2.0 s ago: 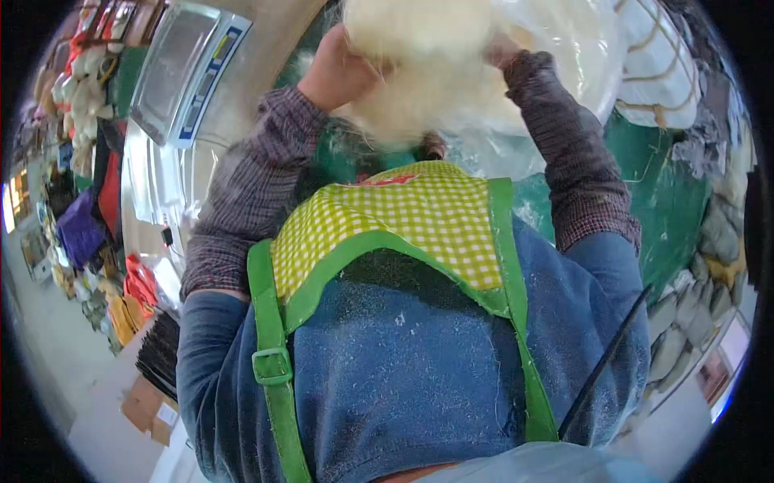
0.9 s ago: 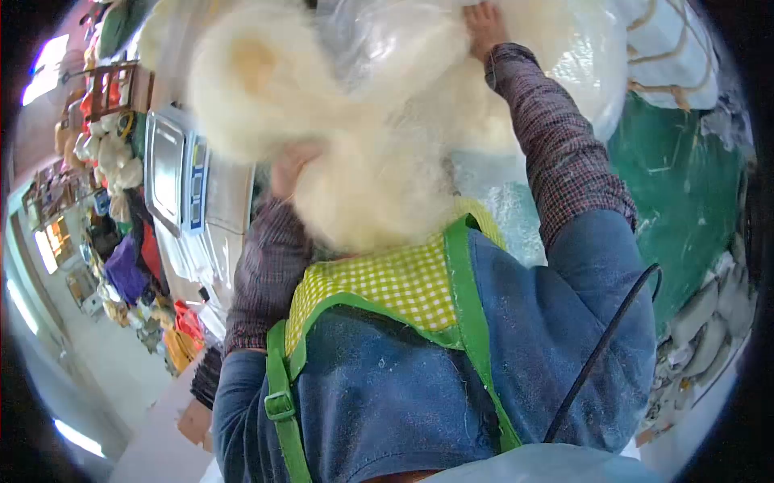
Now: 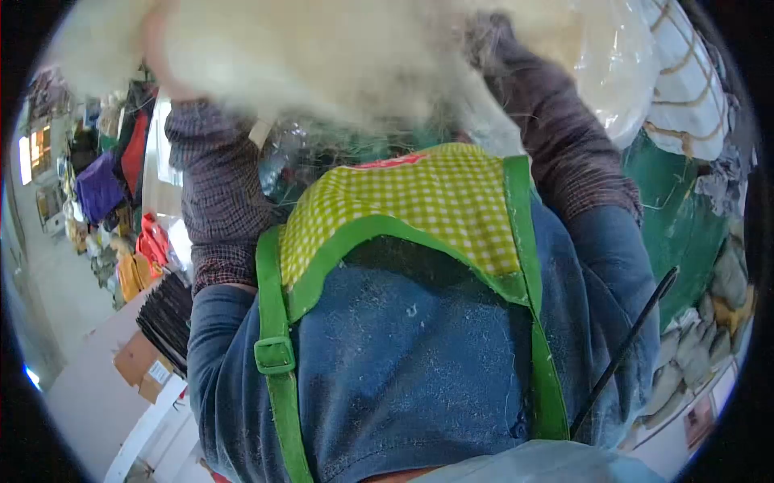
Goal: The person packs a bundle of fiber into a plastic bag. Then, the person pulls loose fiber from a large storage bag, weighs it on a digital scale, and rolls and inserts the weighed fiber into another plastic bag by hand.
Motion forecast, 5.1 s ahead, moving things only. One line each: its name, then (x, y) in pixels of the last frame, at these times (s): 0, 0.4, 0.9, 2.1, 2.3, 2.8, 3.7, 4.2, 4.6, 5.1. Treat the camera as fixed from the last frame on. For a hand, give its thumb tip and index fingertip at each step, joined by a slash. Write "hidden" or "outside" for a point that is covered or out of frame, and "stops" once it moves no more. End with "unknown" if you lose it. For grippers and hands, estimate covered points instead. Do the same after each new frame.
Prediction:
large bundle of cream fiber: (266, 48) (394, 9) (526, 9) hidden hidden (270, 50) (360, 13) (375, 34) (457, 57) (559, 60)
left hand: (229, 21)/outside outside outside/(501, 11) unknown
right hand: (444, 28)/(448, 22) (515, 32)/(516, 16) (528, 62)/(529, 46) (265, 79)/(250, 81) (273, 129)/(277, 111) (323, 77)/(309, 61) (455, 72)/(450, 54) (540, 36)/(536, 35) (598, 47)/(593, 54) (597, 59)/(595, 45)

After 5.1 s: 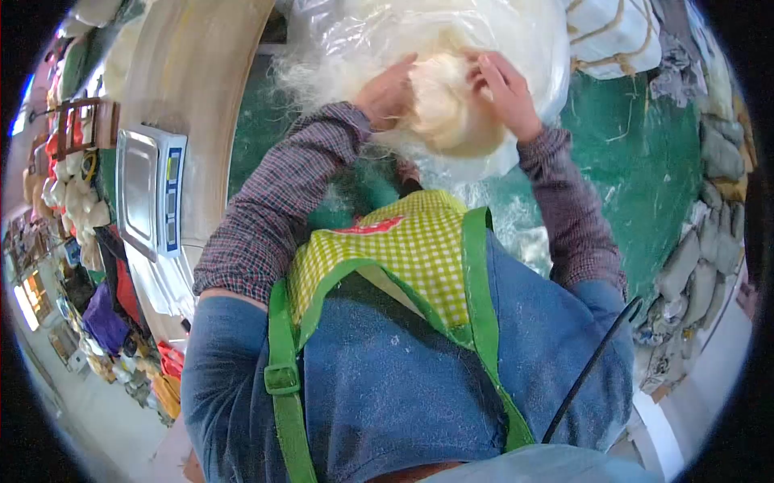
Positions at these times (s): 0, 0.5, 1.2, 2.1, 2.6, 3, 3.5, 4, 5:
large bundle of cream fiber: (429, 99) (359, 154) (137, 226) (252, 96) (148, 335) (154, 268) (201, 264) (167, 273) (130, 209)
left hand: (412, 114)/(438, 93) (334, 146)/(344, 127) (163, 273)/(137, 257) (241, 173)/(257, 163) (160, 362)/(155, 356) (140, 326)/(135, 318) (221, 333)/(203, 318) (192, 318)/(175, 307) (277, 323)/(282, 317)
right hand: (469, 76)/(461, 59) (441, 39)/(441, 39) (299, 225)/(281, 204) (376, 97)/(373, 91) (293, 125)/(265, 90) (204, 322)/(190, 314) (192, 336)/(192, 326) (178, 343)/(170, 330) (122, 209)/(113, 237)

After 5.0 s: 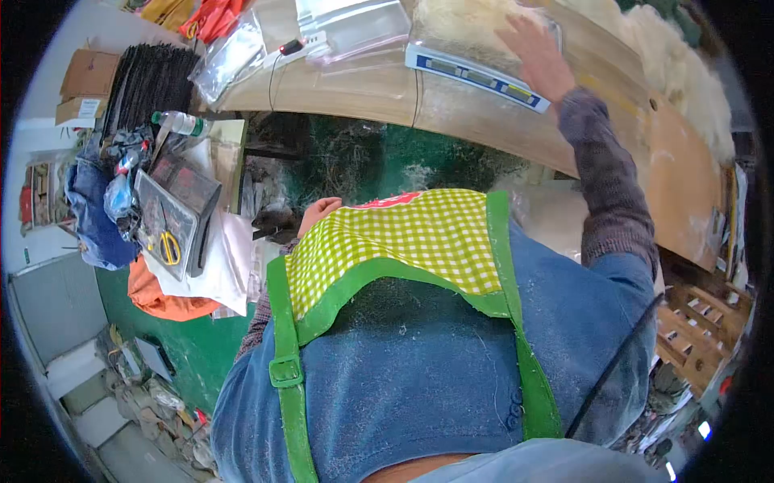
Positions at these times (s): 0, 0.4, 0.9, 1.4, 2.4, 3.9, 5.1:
small tuft of cream fiber: hidden hidden hidden hidden hidden (487, 232) (534, 329)
left hand: (337, 202)/(341, 202) (316, 238)/(325, 242) (253, 474)/(266, 481) outside (532, 320)/(528, 317) (455, 197)/(460, 197) (559, 307)/(559, 313)
right hand: (528, 56)/(502, 30) (531, 187)/(538, 175) (456, 298)/(461, 291) (503, 330)/(517, 333) (573, 366)/(580, 367) (567, 330)/(576, 324) (525, 367)/(549, 340)

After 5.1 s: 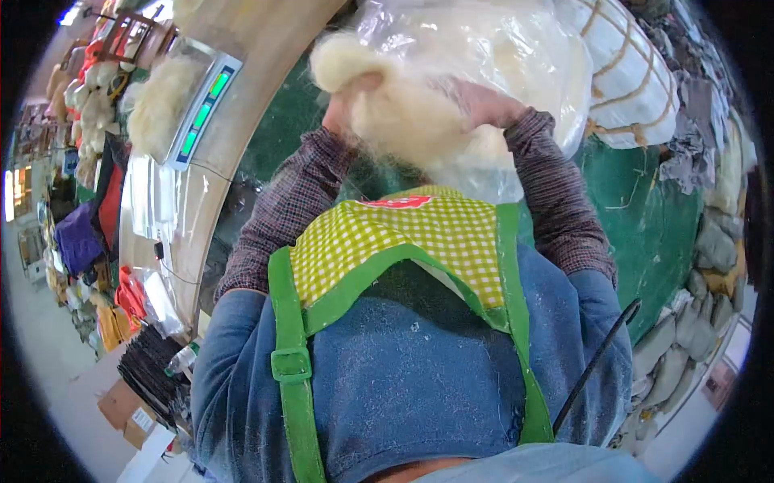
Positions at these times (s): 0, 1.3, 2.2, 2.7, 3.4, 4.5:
small tuft of cream fiber: (393, 106) (151, 328) (238, 213) (200, 186) (233, 160) (257, 23)
left hand: (361, 72)/(385, 71) (126, 328)/(113, 323) (222, 194)/(213, 173) (209, 195)/(201, 174) (242, 158)/(228, 152) (165, 88)/(157, 67)
right hand: (450, 125)/(424, 86) (483, 58)/(480, 49) (220, 176)/(203, 165) (206, 205)/(202, 198) (264, 164)/(251, 145) (269, 33)/(270, 27)

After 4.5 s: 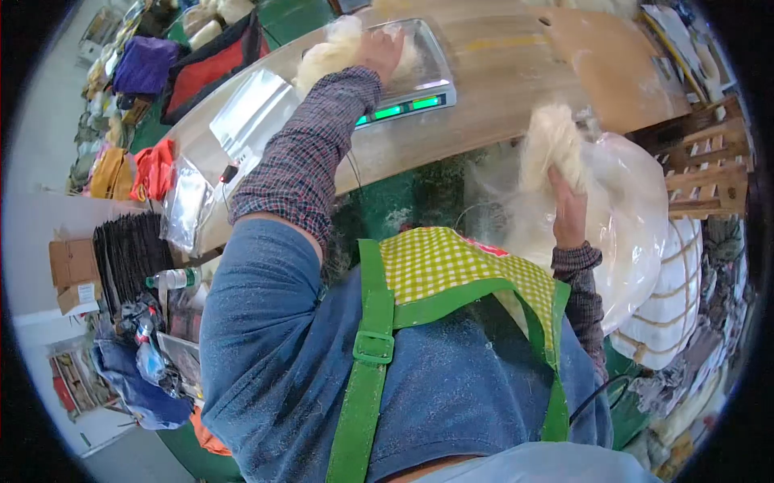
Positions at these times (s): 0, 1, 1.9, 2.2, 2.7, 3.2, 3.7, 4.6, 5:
large bundle of cream fiber: (345, 54) (345, 79) (345, 79) (345, 79) (359, 63) (420, 138) (428, 209) (313, 307) (298, 314)
small tuft of cream fiber: (553, 147) (407, 56) (407, 56) (407, 56) hidden hidden hidden hidden hidden
left hand: (389, 60)/(401, 32) (275, 192)/(261, 178) (300, 220)/(294, 213) (267, 189)/(267, 183) (335, 55)/(333, 58) (412, 166)/(415, 149) (433, 231)/(427, 213) (318, 328)/(308, 299) (298, 339)/(292, 310)
right hand: (557, 173)/(554, 158) (522, 109)/(525, 94) (511, 112)/(508, 107) (467, 46)/(465, 54) (375, 33)/(367, 45) (419, 188)/(406, 175) (449, 254)/(430, 243) (328, 361)/(313, 303) (305, 366)/(287, 335)

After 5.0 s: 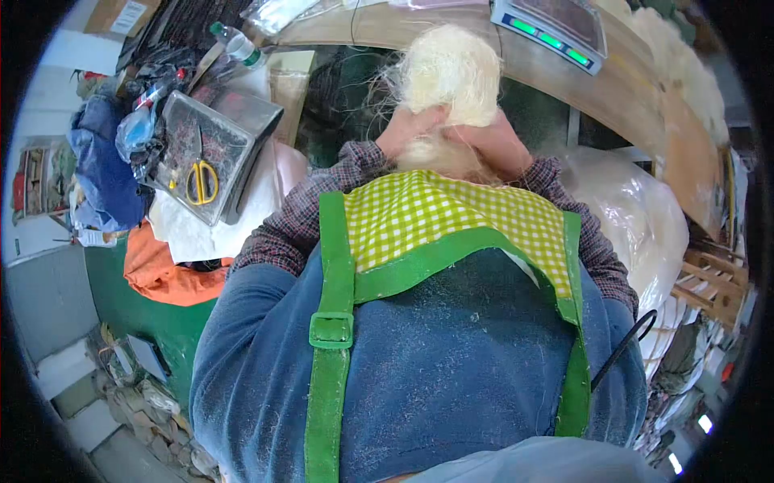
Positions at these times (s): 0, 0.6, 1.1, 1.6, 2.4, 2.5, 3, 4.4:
large bundle of cream fiber: (445, 97) (443, 62) (441, 34) (397, 26) (455, 49) (466, 57) (547, 49) (555, 53)

